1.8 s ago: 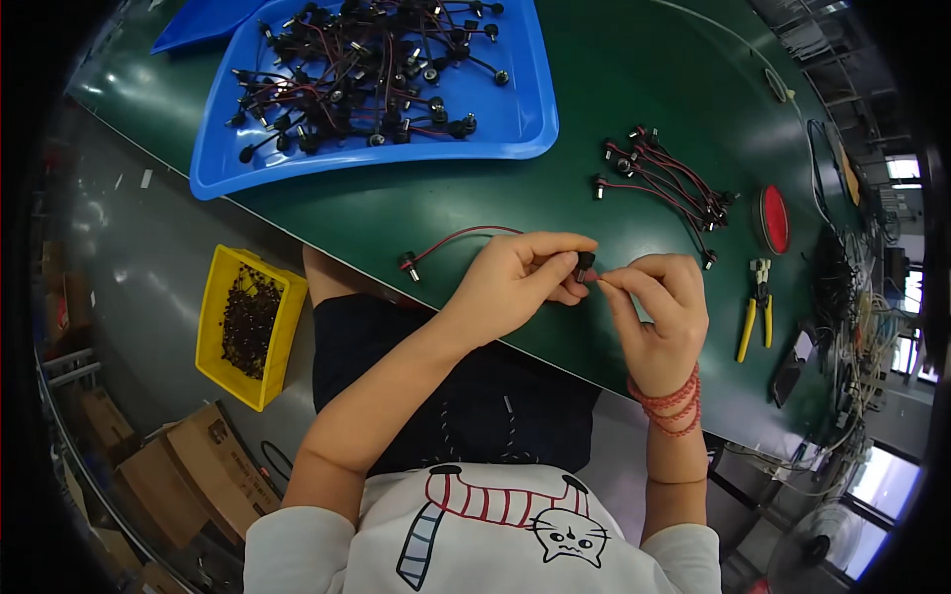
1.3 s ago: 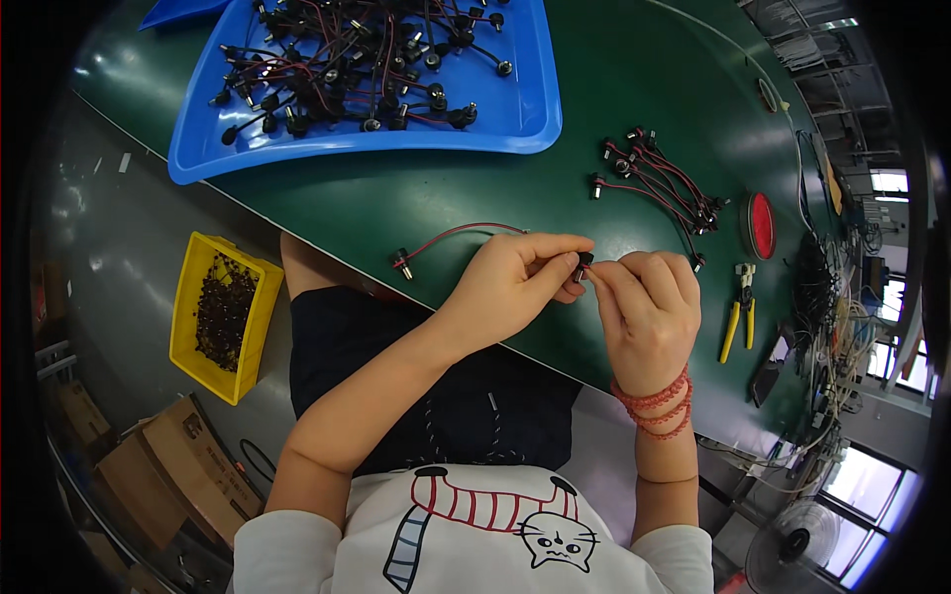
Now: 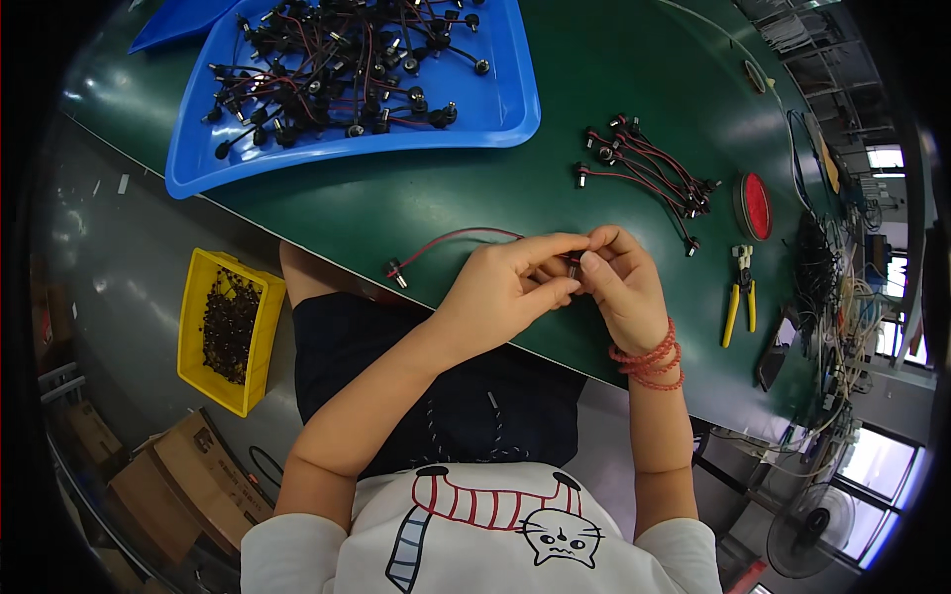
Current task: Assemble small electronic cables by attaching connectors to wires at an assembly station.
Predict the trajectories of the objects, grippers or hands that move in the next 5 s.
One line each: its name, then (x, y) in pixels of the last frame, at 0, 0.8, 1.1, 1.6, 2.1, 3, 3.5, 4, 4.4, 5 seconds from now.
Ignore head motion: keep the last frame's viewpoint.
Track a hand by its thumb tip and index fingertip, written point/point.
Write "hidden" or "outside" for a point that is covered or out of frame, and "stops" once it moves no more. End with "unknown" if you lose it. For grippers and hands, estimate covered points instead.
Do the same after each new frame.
short red-black cable with two connectors: (478, 229) (667, 130) stops
short red-black cable with two connectors: hidden hidden hidden hidden (318, 73) (354, 71) (536, 152) (602, 280) (614, 280) (586, 278)
left hand: (568, 281)/(584, 241) (415, 201)/(419, 178) (365, 85)/(366, 67) (409, 92)/(402, 74) (306, 63)/(306, 48) (327, 39)/(333, 14) (586, 261)/(598, 233) (605, 327)/(613, 314) (583, 353)/(582, 349) (560, 271)/(556, 258)
right hand: (582, 256)/(588, 246) (701, 196)/(700, 185) (725, 186)/(726, 181) (742, 189)/(743, 190) (751, 200)/(752, 201) (750, 204)/(751, 205) (752, 210)/(747, 207) (626, 302)/(629, 296) (599, 344)/(605, 340) (601, 298)/(607, 296)

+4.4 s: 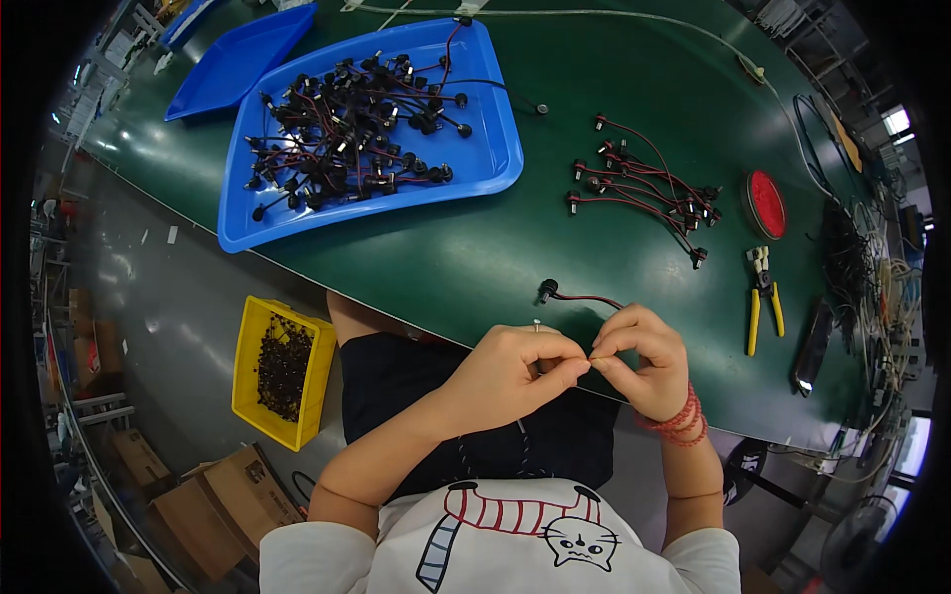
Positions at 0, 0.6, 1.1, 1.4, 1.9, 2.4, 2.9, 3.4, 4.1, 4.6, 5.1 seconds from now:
short red-black cable with two connectors: (603, 300) (559, 330) (550, 355) (537, 295) (561, 288) (534, 282) (559, 279) (555, 272) (493, 241) (457, 248) (431, 259)
left hand: (578, 371)/(579, 367) (563, 298)/(559, 287) (585, 299)/(585, 295) (546, 300)/(550, 274) (536, 286)/(557, 278) (538, 286)/(555, 276) (538, 285)/(551, 274) (507, 276)/(507, 260) (584, 295)/(579, 282) (572, 304)/(567, 278) (578, 297)/(580, 280)
right hand: (596, 362)/(600, 358) (606, 320)/(611, 317) (607, 322)/(611, 317) (587, 304)/(592, 299) (577, 305)/(582, 301) (566, 298)/(568, 292) (571, 316)/(556, 296) (752, 221)/(752, 207) (755, 194)/(757, 194) unknown

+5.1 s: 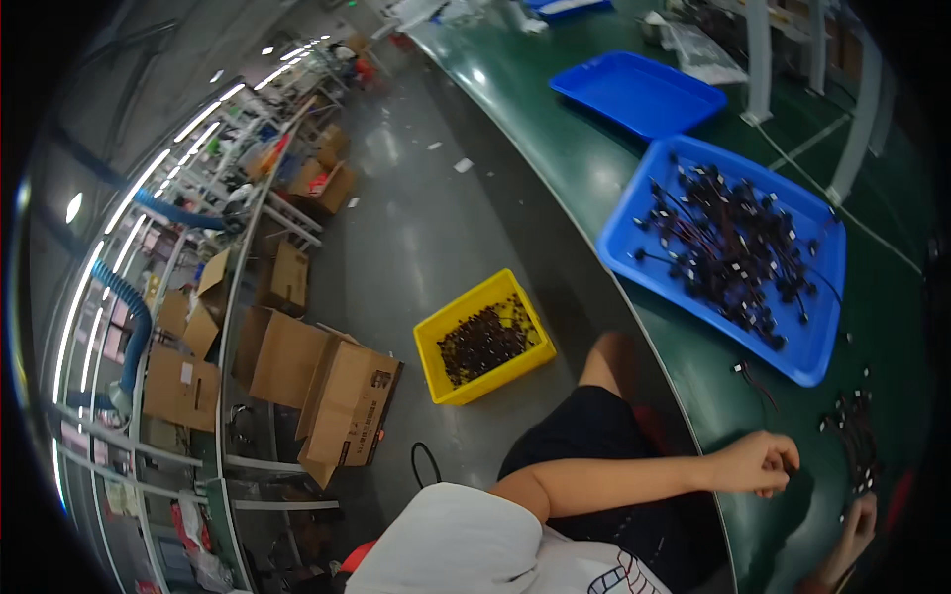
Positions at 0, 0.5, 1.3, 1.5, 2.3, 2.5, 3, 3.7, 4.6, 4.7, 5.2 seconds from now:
short red-black cable with two connectors: (770, 404) (774, 402) (768, 400) (767, 402) (788, 428) (840, 432) (882, 382) stops
short red-black cable with two connectors: (829, 285) (829, 285) (829, 285) (829, 285) (829, 285) (829, 285) (829, 285) (854, 282) (755, 470) (769, 472) (801, 482)
left hand: (785, 479)/(792, 468) (780, 457)/(790, 457) (782, 454)/(791, 455) (781, 458)/(790, 456) (777, 506)/(809, 481) (778, 512)/(817, 483) (783, 344)/(789, 333) (860, 304)/(864, 297) (799, 430)/(802, 433) (812, 443)/(815, 443) (765, 467)/(776, 465)
right hand: (846, 516)/(844, 519) (792, 479)/(798, 471) (787, 471)/(794, 468) (784, 471)/(791, 465) (793, 499)/(809, 484) (853, 492)/(865, 473) (871, 452)/(878, 442) unknown

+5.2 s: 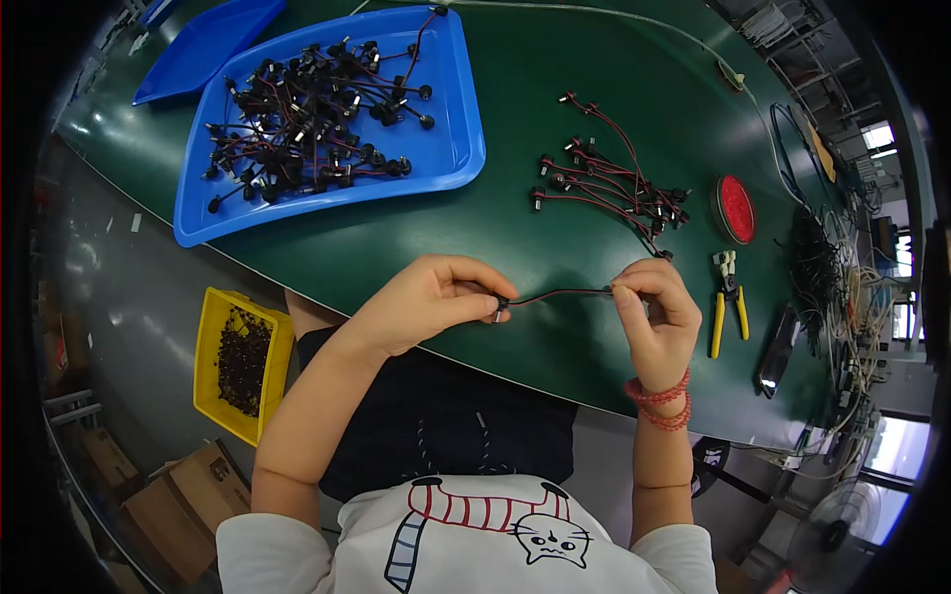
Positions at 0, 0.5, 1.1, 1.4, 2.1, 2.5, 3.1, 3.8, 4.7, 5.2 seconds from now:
short red-black cable with two connectors: (562, 293) (537, 291) (525, 284) (528, 284) (536, 282) (519, 256) (488, 242) (502, 226) (487, 234) (487, 235)
left hand: (496, 307)/(512, 295) (488, 295)/(504, 286) (480, 284)/(502, 278) (483, 286)/(504, 277) (485, 284)/(500, 273) (450, 259)/(461, 240) (569, 295)/(561, 281) (561, 296)/(572, 278) (557, 277)/(573, 272) (554, 277)/(572, 274)
right hand: (617, 292)/(621, 285) (520, 306)/(518, 297) (514, 301)/(508, 290) unknown

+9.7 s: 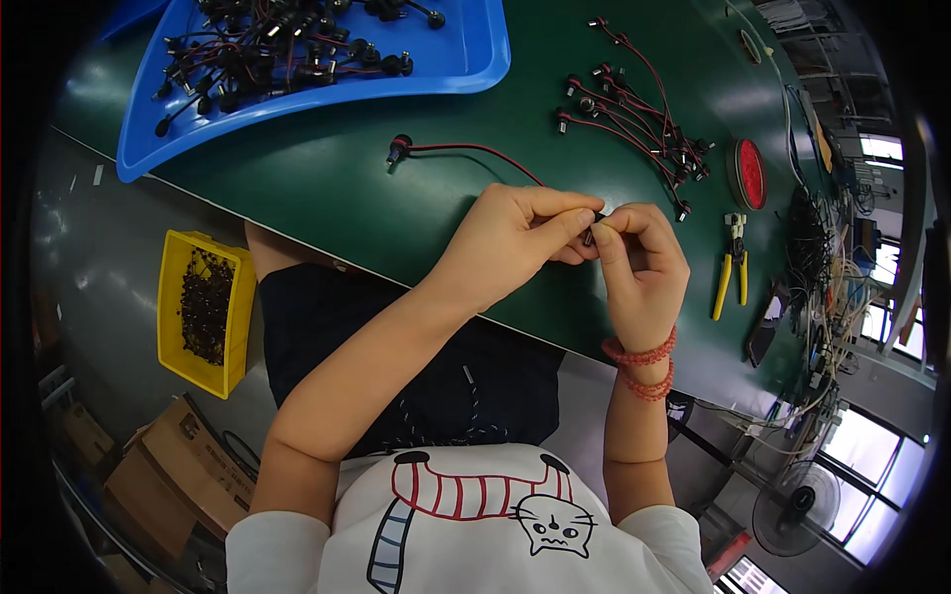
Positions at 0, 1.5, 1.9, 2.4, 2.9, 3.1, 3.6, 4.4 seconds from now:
short red-black cable with two connectors: (501, 154) (500, 153) (502, 152) (498, 152) (498, 150) (498, 154) (501, 181) (538, 207)
right hand: (600, 229)/(606, 227) (602, 228)/(601, 228) (600, 224)/(604, 227) (601, 223)/(600, 227) (603, 223)/(602, 225) (606, 225)/(603, 218) (626, 250)/(607, 227) (609, 289)/(613, 273)

